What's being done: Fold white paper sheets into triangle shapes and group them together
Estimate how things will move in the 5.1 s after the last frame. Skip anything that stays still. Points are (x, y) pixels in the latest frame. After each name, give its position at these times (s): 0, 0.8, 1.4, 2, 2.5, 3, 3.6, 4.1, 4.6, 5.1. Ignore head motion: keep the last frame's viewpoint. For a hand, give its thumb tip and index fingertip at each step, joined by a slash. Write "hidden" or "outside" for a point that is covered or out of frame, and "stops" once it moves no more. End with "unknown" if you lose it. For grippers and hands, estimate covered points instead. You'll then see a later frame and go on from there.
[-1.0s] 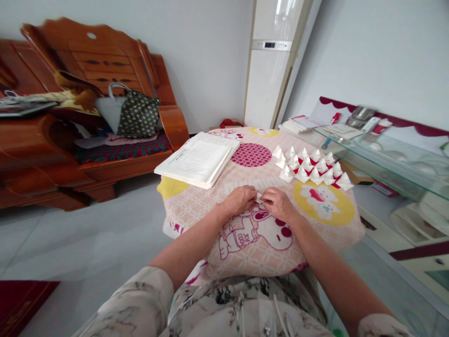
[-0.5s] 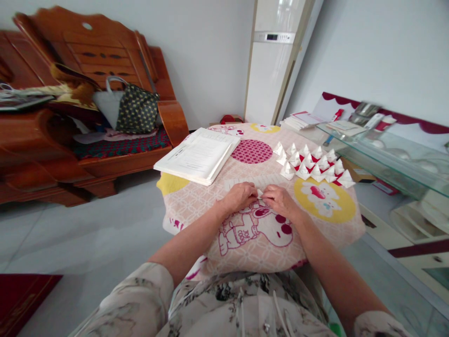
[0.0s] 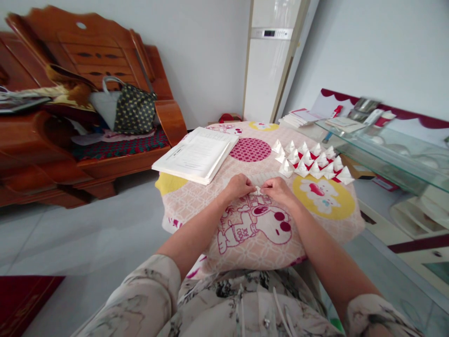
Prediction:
left hand: (254, 188)/(250, 193) (255, 190)/(251, 189) (256, 189)/(252, 193) (258, 187)/(253, 189) (258, 185)/(253, 188) (258, 185)/(253, 189) (260, 191)/(259, 195) (259, 200)/(257, 202) (262, 191)/(259, 197) (260, 191)/(258, 195)
right hand: (261, 191)/(264, 195) (263, 192)/(263, 194) (264, 189)/(265, 195) (263, 186)/(267, 195) (266, 180)/(267, 191) (265, 185)/(267, 192) (265, 187)/(267, 192) (264, 190)/(267, 195) (265, 188)/(268, 193) (264, 185)/(269, 190)

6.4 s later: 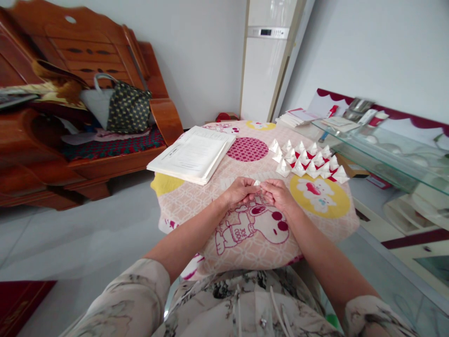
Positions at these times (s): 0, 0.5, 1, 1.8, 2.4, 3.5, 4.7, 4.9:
left hand: (264, 187)/(259, 193) (262, 181)/(258, 193) (252, 175)/(254, 184) (256, 180)/(254, 181) (246, 182)/(250, 178) (252, 188)/(254, 182) (251, 185)/(252, 185) (250, 184)/(252, 185)
right hand: (260, 184)/(264, 193) (261, 183)/(267, 193) (258, 185)/(262, 192) (263, 186)/(255, 180) (266, 182)/(262, 180) (258, 187)/(252, 180) (258, 184)/(255, 188) (259, 184)/(255, 188)

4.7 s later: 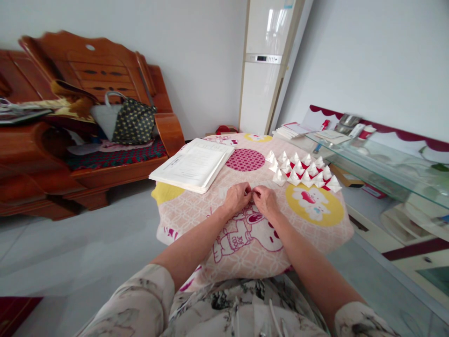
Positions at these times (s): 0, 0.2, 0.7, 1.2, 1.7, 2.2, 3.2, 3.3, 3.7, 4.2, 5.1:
left hand: (249, 193)/(250, 194) (248, 193)/(250, 194) (242, 191)/(244, 192) (243, 191)/(244, 192) (247, 192)/(247, 193) (244, 193)/(247, 189) (242, 192)/(246, 188) (242, 191)/(245, 189) (238, 193)/(242, 189) (239, 196)/(245, 191) (247, 198)/(248, 198)

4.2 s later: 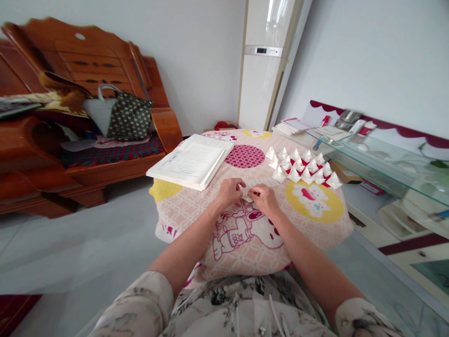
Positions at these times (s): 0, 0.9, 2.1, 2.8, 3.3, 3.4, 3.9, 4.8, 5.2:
folded white paper triangle: (247, 195) (250, 194) (251, 191) (254, 193) (254, 194) (251, 193) (249, 193) (286, 182) (288, 188)
left hand: (238, 193)/(244, 188) (247, 195)/(247, 195) (242, 190)/(247, 191) (245, 192)/(249, 193) (247, 191)/(248, 192) (246, 184)/(246, 185) (243, 185)/(244, 186) (240, 186)/(241, 186) (239, 186)/(241, 187)
right hand: (250, 194)/(249, 198) (255, 196)/(250, 194) (257, 190)/(255, 194) (259, 190)/(262, 199) (263, 183)/(262, 194) (265, 182)/(264, 191) (257, 195)/(256, 192) (290, 190)/(286, 191) (293, 194)/(290, 194)

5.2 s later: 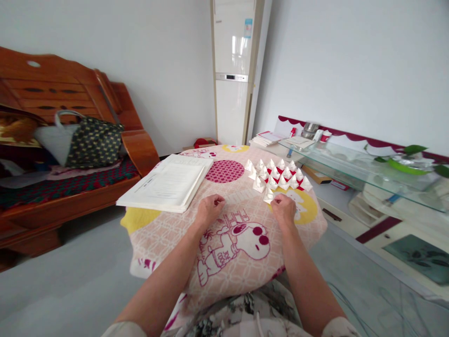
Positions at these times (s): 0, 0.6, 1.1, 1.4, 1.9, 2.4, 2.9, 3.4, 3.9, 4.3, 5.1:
left hand: (222, 202)/(224, 202) (222, 203)/(225, 203) (222, 203)/(224, 204) (223, 204)/(223, 209) (228, 207)/(226, 213) (229, 206)/(225, 211) (229, 200)/(225, 207) (226, 196)/(225, 200) (199, 179)/(202, 179) (188, 188)/(184, 187) (182, 184)/(180, 189)
right hand: (274, 201)/(271, 202) (275, 202)/(271, 202) (273, 198)/(272, 198) (244, 217)/(247, 223) (243, 216)/(247, 222) (245, 223)/(244, 224) (241, 226)/(241, 228) (230, 192)/(231, 200) (229, 186)/(230, 195) (228, 187)/(229, 196) (228, 190)/(230, 198)

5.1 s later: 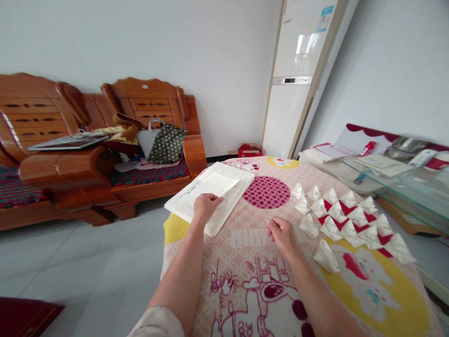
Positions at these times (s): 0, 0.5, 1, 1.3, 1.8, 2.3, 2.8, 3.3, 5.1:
white paper sheet: (218, 190) (217, 191) (216, 191) (215, 191) (238, 214) (253, 226) (257, 220) (260, 210) (262, 231)
left hand: (220, 199)/(218, 203) (216, 199)/(216, 203) (215, 200)/(215, 204) (215, 200)/(215, 204) (255, 216)/(248, 224) (269, 227)/(264, 238) (241, 204)/(240, 200) (243, 198)/(239, 199) (250, 231)/(244, 231)
right hand: (267, 220)/(269, 231) (267, 221)/(269, 232) (267, 221)/(270, 233) (267, 221)/(269, 233) (268, 218)/(267, 230) (273, 222)/(271, 227) (280, 220)/(281, 224) (286, 215)/(285, 219) (286, 239)/(288, 244)

